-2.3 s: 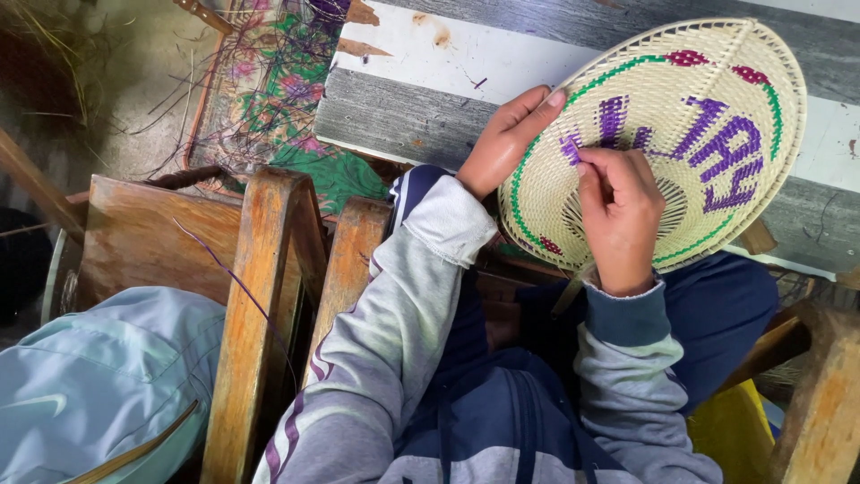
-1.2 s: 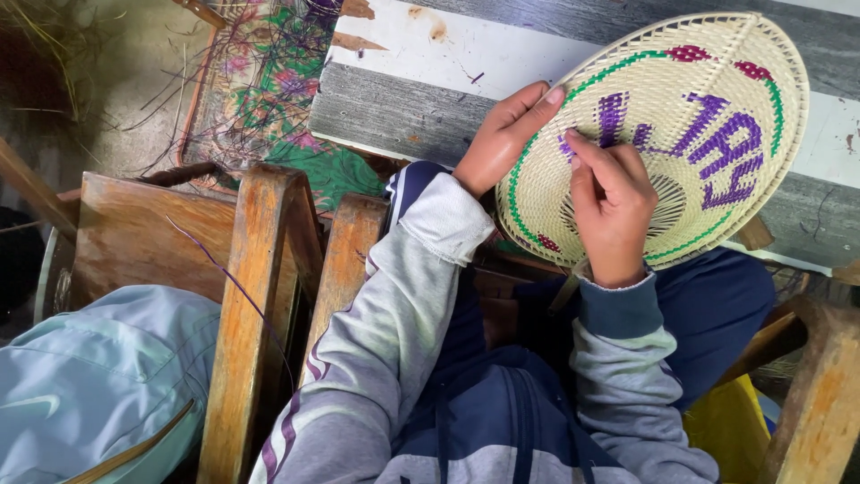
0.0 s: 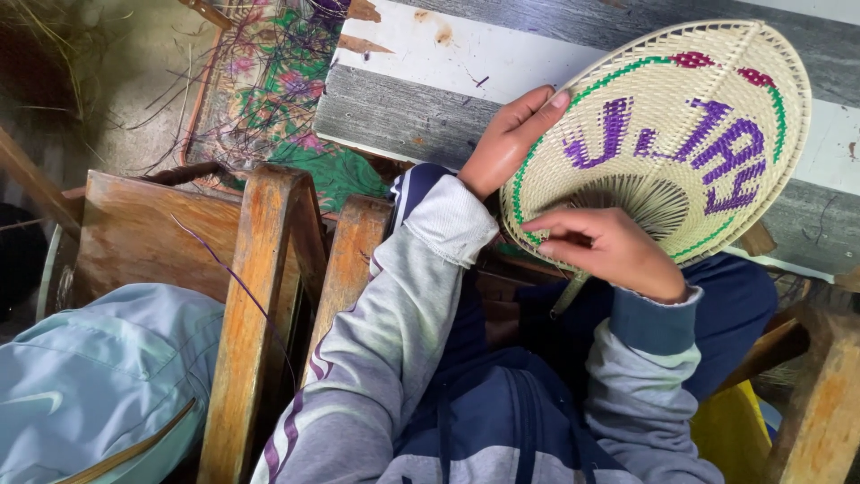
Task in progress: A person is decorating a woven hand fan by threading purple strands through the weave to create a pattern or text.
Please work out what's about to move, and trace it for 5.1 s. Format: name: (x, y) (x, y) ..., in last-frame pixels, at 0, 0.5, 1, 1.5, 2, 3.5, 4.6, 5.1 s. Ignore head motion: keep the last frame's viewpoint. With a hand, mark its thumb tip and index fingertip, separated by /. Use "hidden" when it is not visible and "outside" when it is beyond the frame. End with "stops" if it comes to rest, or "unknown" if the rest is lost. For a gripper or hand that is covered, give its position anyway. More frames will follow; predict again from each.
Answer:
left hand: (565, 98)/(542, 127) (566, 97)/(561, 130) (563, 93)/(558, 128) (567, 94)/(550, 127) (581, 109)/(560, 128) (580, 108)/(573, 119) stops
right hand: (544, 243)/(528, 227) (595, 167)/(590, 158) (596, 167)/(584, 154) (596, 171)/(583, 149) (596, 163)/(589, 148) stops

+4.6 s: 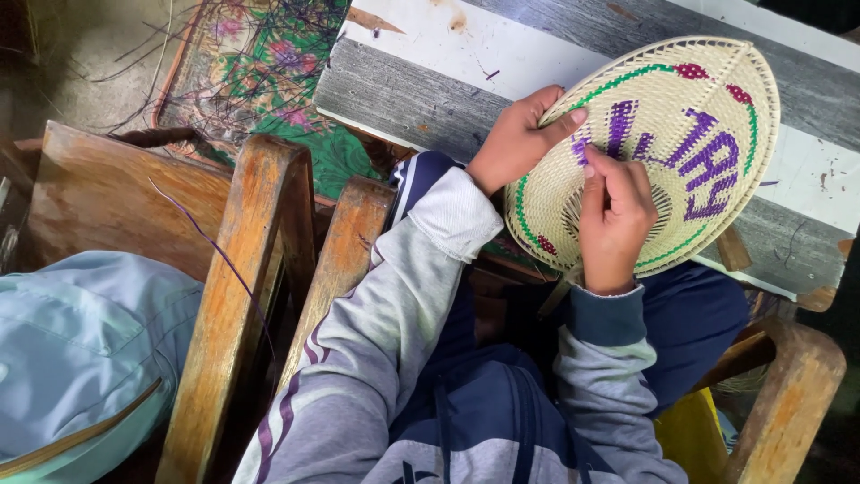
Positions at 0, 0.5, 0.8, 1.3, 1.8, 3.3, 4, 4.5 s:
thin purple strand: (585, 157) (583, 158) (588, 163) (579, 163) (579, 164) (553, 202) (579, 171) (579, 170)
right hand: (594, 166)/(588, 150) (594, 168)/(590, 151) (593, 172)/(593, 160) (586, 171)/(583, 159) (590, 173)/(583, 159) (558, 210)/(572, 198) (586, 175)/(583, 171) (584, 175)/(582, 168)

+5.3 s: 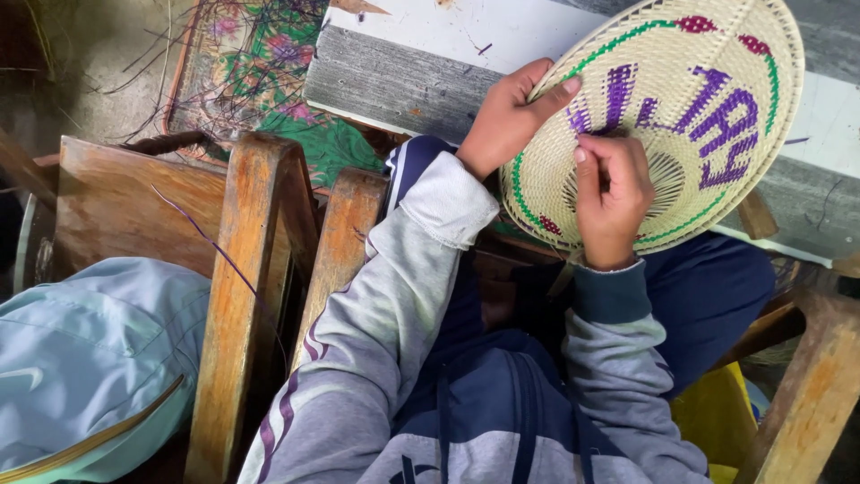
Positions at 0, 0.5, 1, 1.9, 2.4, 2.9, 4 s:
right hand: (586, 147)/(582, 143) (589, 147)/(586, 142) (589, 146)/(580, 126) (590, 147)/(581, 127) (589, 148)/(581, 128) (591, 148)/(583, 128) (560, 170)/(547, 161)

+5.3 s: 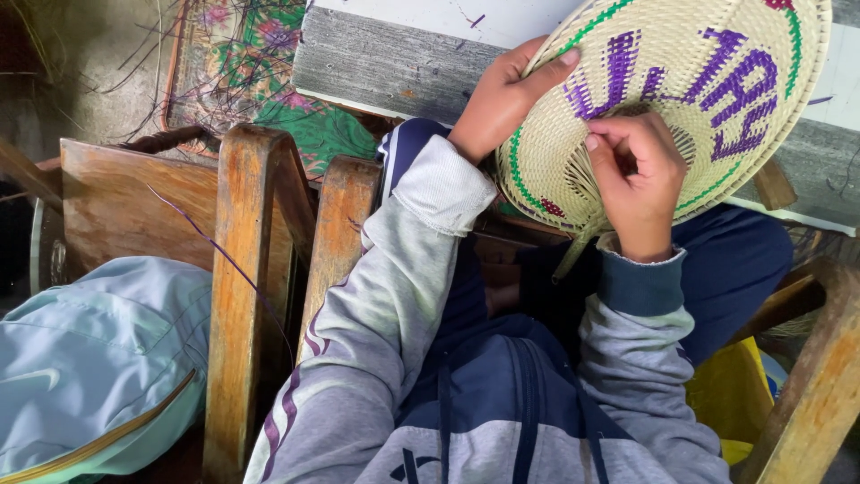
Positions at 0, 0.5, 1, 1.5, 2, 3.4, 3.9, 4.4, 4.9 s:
left hand: (576, 55)/(583, 69) (573, 49)/(585, 66) (567, 38)/(579, 69) (567, 39)/(588, 62) (566, 39)/(573, 73) (566, 40)/(591, 61) stops

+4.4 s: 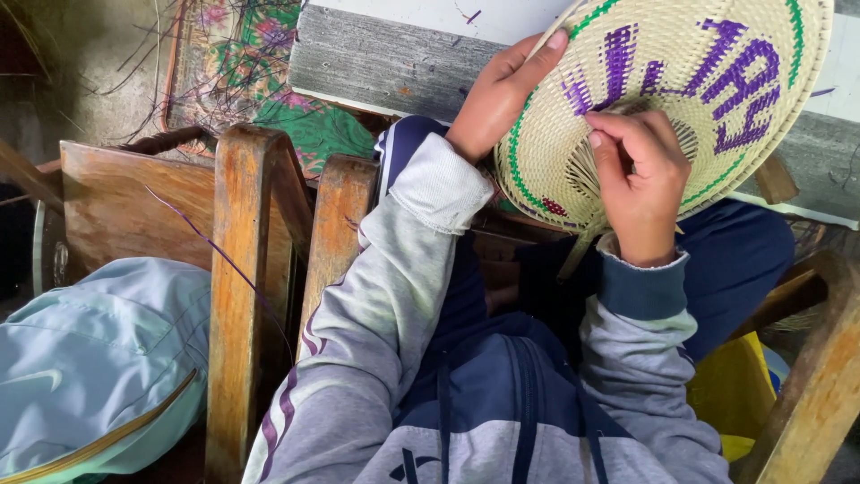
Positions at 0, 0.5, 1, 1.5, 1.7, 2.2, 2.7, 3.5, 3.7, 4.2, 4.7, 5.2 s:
left hand: (562, 38)/(589, 54) (561, 38)/(591, 50) (563, 36)/(589, 53) (561, 37)/(586, 57) (562, 39)/(589, 55) (561, 41)/(580, 65) (562, 40)/(585, 60) (553, 33)/(595, 41) (557, 40)/(596, 47) (577, 65)/(576, 84) (578, 73)/(576, 85) (577, 74)/(577, 84)
right hand: (599, 128)/(591, 116) (593, 126)/(589, 124) (595, 125)/(588, 125) (590, 126)/(586, 123) (590, 125)/(585, 123) (596, 126)/(584, 115) (550, 203)/(547, 190) (584, 129)/(587, 115) (612, 116)/(605, 109) (599, 112)/(596, 100) stops

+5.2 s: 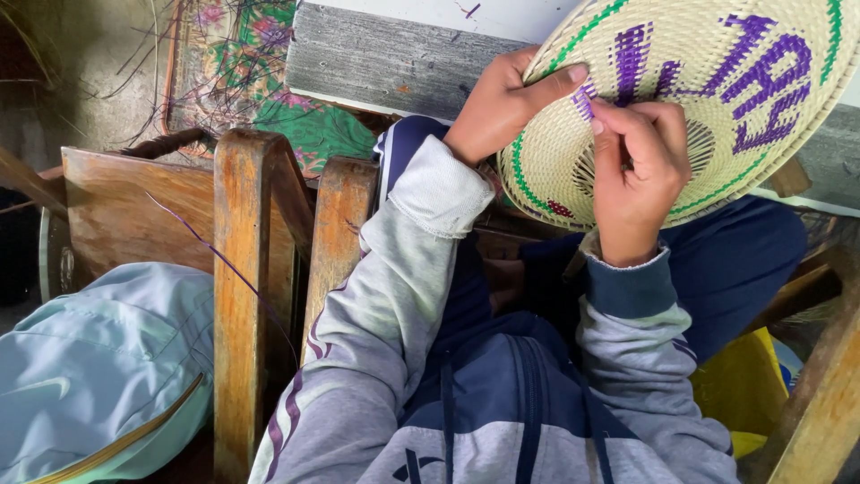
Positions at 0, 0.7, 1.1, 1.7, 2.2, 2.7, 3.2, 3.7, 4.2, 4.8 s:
thin purple strand: (591, 112) (590, 110) (589, 109) (585, 105) (573, 110) (583, 113) (593, 116) (587, 111) (577, 118) (602, 116)
left hand: (583, 74)/(583, 84) (584, 74)/(582, 87) (583, 73)/(586, 81) (582, 66)/(564, 92) (576, 54)/(565, 89) (584, 74)/(560, 97) (585, 76)/(581, 90) (582, 72)/(561, 96) (574, 50)/(560, 98) (590, 81)/(587, 89)
right hand: (604, 112)/(597, 102) (608, 115)/(591, 99) (601, 109)/(592, 98) (598, 111)/(589, 84) (580, 125)/(568, 110) (592, 147)/(593, 144) (602, 121)/(594, 105) (596, 115)/(590, 102) (592, 126)/(573, 110) (611, 124)/(608, 105)

